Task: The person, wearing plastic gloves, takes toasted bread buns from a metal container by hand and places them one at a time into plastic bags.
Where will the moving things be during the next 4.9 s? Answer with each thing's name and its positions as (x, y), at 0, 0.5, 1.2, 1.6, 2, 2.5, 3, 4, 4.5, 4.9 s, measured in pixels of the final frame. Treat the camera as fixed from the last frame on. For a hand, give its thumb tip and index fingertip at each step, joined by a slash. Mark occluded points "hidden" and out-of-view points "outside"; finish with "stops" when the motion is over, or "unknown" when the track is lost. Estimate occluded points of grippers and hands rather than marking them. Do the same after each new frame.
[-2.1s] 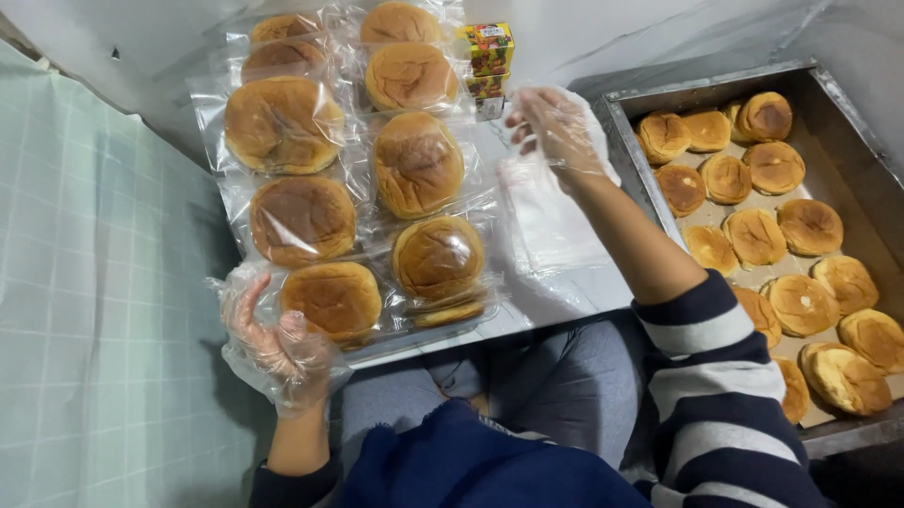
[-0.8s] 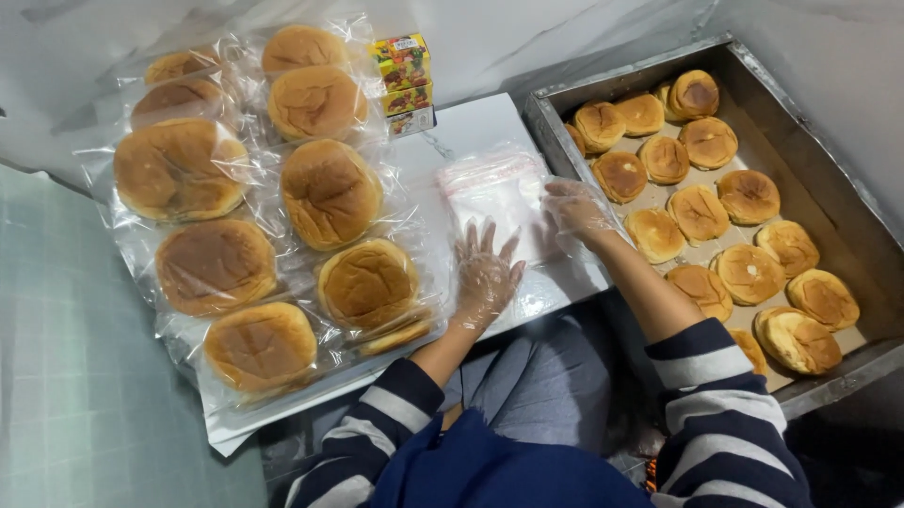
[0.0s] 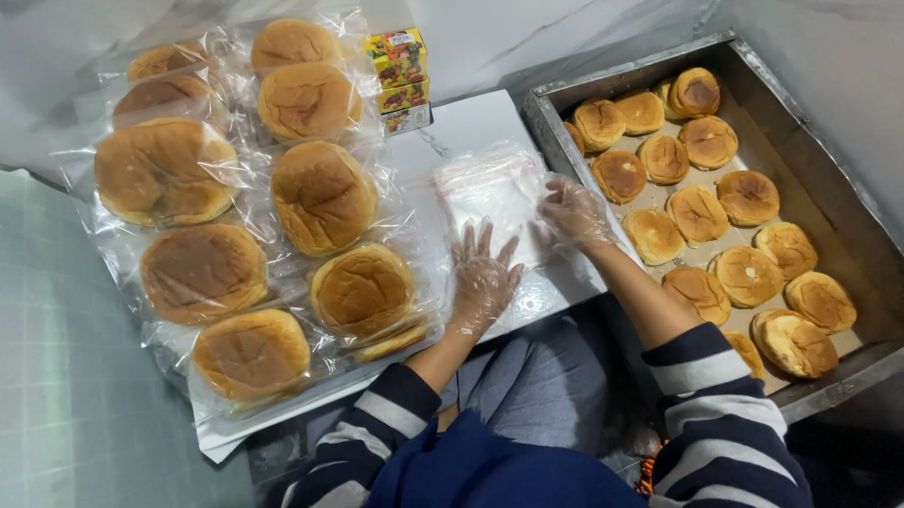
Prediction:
clear plastic bag: (494, 203) (494, 203) (495, 203) (529, 199) (592, 141) (570, 151) (608, 166) (600, 185) (597, 193) (575, 219)
left hand: (522, 267)/(515, 239) (523, 268)/(514, 236) (524, 269)/(513, 240) (525, 267)/(511, 238) (534, 255)/(527, 233) (541, 217)/(514, 189) (504, 192)/(525, 176) (509, 195)/(526, 180) (503, 194)/(528, 180) (515, 196)/(548, 182)
right hand: (540, 211)/(544, 186) (546, 199)/(543, 190) (536, 210)/(534, 193) (564, 181)/(561, 158) (625, 152)/(636, 131) (587, 166)/(602, 150) (618, 155)/(632, 130) (608, 174)/(603, 176) (625, 163)/(594, 162) (670, 227)/(578, 184)

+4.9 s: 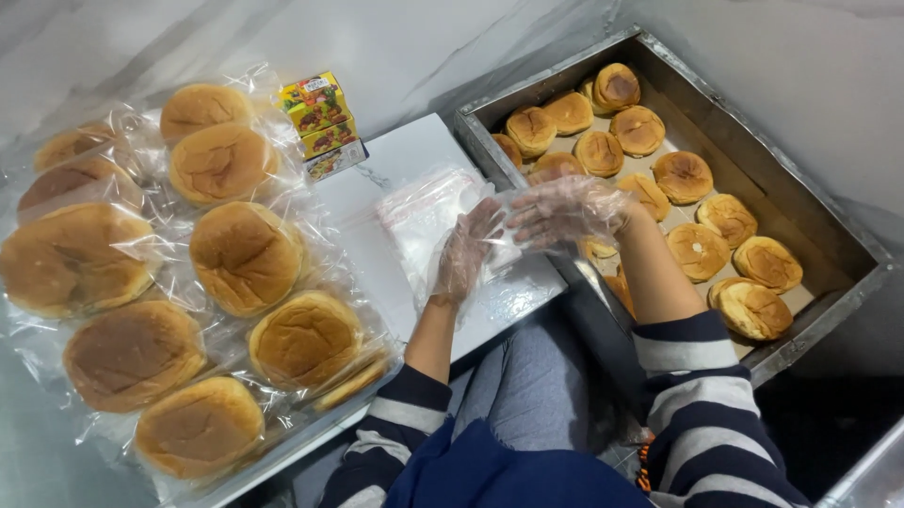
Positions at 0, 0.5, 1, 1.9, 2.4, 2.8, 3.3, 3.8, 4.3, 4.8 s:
toasted bread bun: (530, 131) (530, 131) (530, 131) (530, 131) (531, 122) (551, 116) (596, 134) (564, 159) (546, 188) (531, 188)
clear plastic bag: (520, 226) (513, 250) (498, 246) (493, 238) (496, 237) (496, 234) (498, 233) (497, 232) stops
left hand: (453, 215)/(485, 196) (446, 209)/(468, 186) (431, 214)/(448, 208) (428, 217)/(441, 211) (437, 216)/(448, 209) (436, 216)/(449, 209) (433, 215)/(447, 207) (429, 212)/(444, 205) (421, 214)/(440, 207) (433, 207)/(464, 192)
right hand: (598, 222)/(510, 194) (531, 181)/(485, 214) (546, 189)/(485, 197) (578, 123)/(572, 128) (547, 147)/(542, 121) (544, 114)/(560, 113) (598, 133)/(611, 131) (596, 157)/(606, 150) (568, 178)/(570, 161) (550, 174)/(558, 163)

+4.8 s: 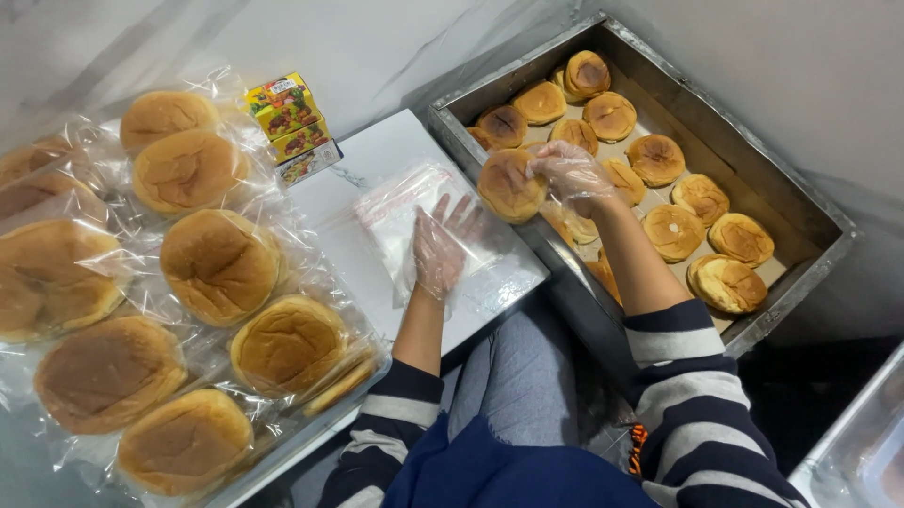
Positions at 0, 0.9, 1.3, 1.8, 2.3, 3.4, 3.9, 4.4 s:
toasted bread bun: (511, 185) (469, 205) (463, 196) (480, 217) (463, 216) (455, 233) stops
clear plastic bag: (476, 226) (477, 210) (472, 194) (482, 210) (466, 208) (452, 217) stops
left hand: (415, 210)/(445, 193) (448, 205)/(448, 203) (433, 200)/(436, 190) (446, 199)/(441, 197) (428, 194)/(434, 189) (404, 216)/(400, 212) (407, 221)/(397, 228) (410, 225)/(412, 217)
right hand: (529, 170)/(536, 158) (534, 158)/(516, 158) (513, 209)/(512, 185) (525, 168)/(520, 164) (520, 185)/(511, 147) (499, 188)/(507, 174) (501, 186)/(495, 171) (500, 196)/(491, 181)

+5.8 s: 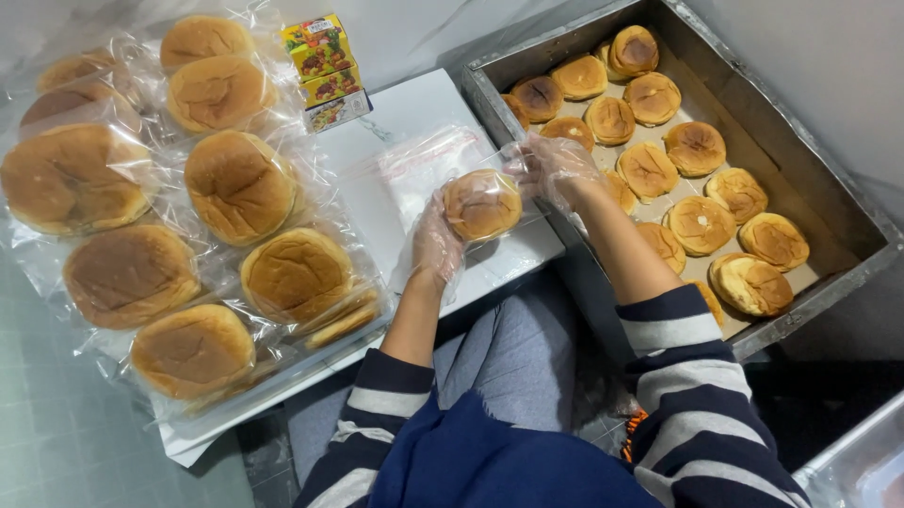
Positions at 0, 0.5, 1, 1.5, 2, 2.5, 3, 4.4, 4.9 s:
toasted bread bun: (482, 205) (474, 203) (480, 208) (491, 186) (412, 110) (220, 19) (173, 27) (173, 45) (173, 45)
clear plastic bag: (483, 198) (476, 199) (481, 204) (489, 186) (410, 111) (220, 18) (180, 26) (176, 47) (176, 47)
left hand: (435, 189)/(455, 179) (432, 187)/(434, 166) (427, 194)/(437, 175) (381, 311)/(405, 273) (184, 349)/(116, 310) (169, 351)/(96, 318) (66, 369)/(13, 345) (87, 400)/(68, 370) (82, 400)/(64, 369)
right hand: (526, 140)/(514, 154) (521, 161)/(514, 159) (515, 168)/(517, 170) (515, 153)/(518, 155) (471, 80)/(476, 84) outside/(299, 8) (256, 19)/(252, 14) (471, 200)/(491, 178) (475, 206)/(485, 171)

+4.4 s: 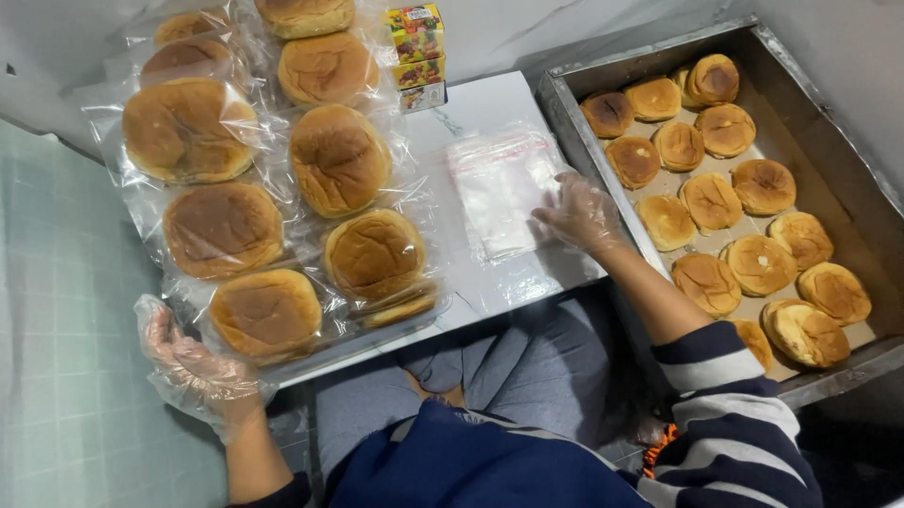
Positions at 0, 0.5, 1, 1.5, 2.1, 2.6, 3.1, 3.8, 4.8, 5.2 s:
left hand: (179, 349)/(161, 316) (177, 348)/(160, 315) (177, 345)/(160, 315) (180, 342)/(159, 315) (174, 348)/(159, 318) (187, 347)/(160, 321) (181, 355)/(152, 328) (536, 301)/(540, 273) (539, 239)/(533, 227) (537, 238)/(532, 228)
right hand: (535, 208)/(558, 189) (541, 214)/(556, 181) (540, 217)/(555, 182) (544, 209)/(552, 181) (560, 196)/(558, 183) (551, 195)/(553, 186) (560, 200)/(555, 202) (577, 177)/(575, 175) stops

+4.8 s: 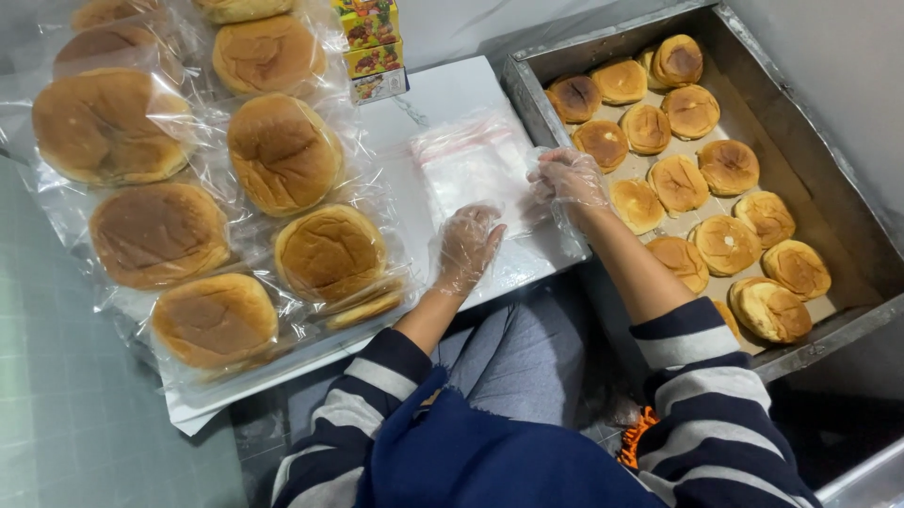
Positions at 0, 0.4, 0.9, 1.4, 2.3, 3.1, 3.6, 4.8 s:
clear plastic bag: (483, 176) (483, 175) (480, 178) (482, 180) (487, 179) (572, 107) (567, 140) (561, 164)
left hand: (505, 227)/(498, 216) (503, 227)/(497, 217) (500, 229)/(495, 218) (498, 226)/(496, 221) (498, 227)/(496, 225) (545, 244)/(532, 217) (469, 162)/(478, 137) (469, 176)/(486, 160)
right hand: (534, 165)/(534, 162) (535, 167)/(534, 163) (536, 171)/(535, 163) (536, 173)/(535, 163) (550, 146)/(548, 157) (589, 126)/(595, 108) (569, 141)/(564, 127) (572, 151)/(576, 137)

